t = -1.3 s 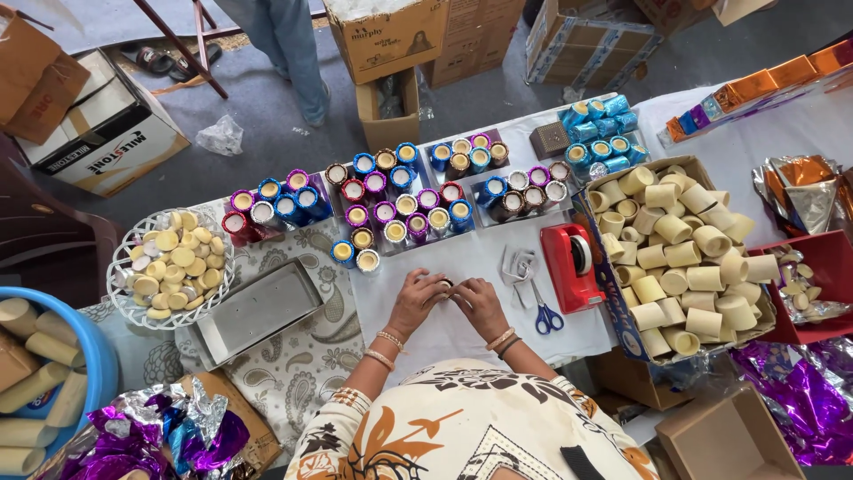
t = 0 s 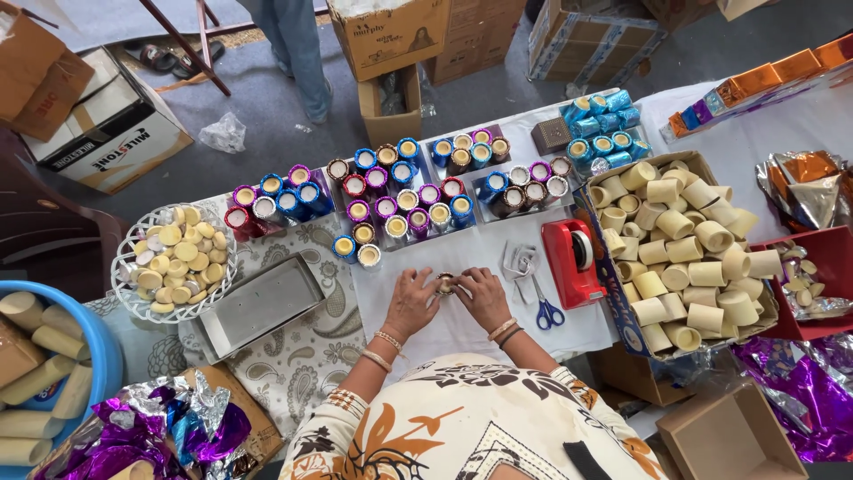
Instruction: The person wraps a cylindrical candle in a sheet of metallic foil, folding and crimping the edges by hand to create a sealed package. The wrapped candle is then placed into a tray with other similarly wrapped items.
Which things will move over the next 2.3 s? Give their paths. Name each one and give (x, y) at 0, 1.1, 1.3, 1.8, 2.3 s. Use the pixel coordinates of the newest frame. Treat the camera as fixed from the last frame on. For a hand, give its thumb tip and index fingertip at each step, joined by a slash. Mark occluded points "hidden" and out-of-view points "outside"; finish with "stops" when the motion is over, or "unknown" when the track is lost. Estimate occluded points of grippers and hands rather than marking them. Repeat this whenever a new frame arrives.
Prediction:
brown foil-wrapped cylindrical candle: (446, 285) (448, 288) (440, 279) (408, 260) (401, 256)
left hand: (437, 299)/(440, 280) (403, 328)/(397, 309) stops
right hand: (455, 290)/(452, 281) (447, 305)/(440, 276) (432, 295)/(434, 267) (394, 271)/(410, 249) (389, 269)/(407, 244)

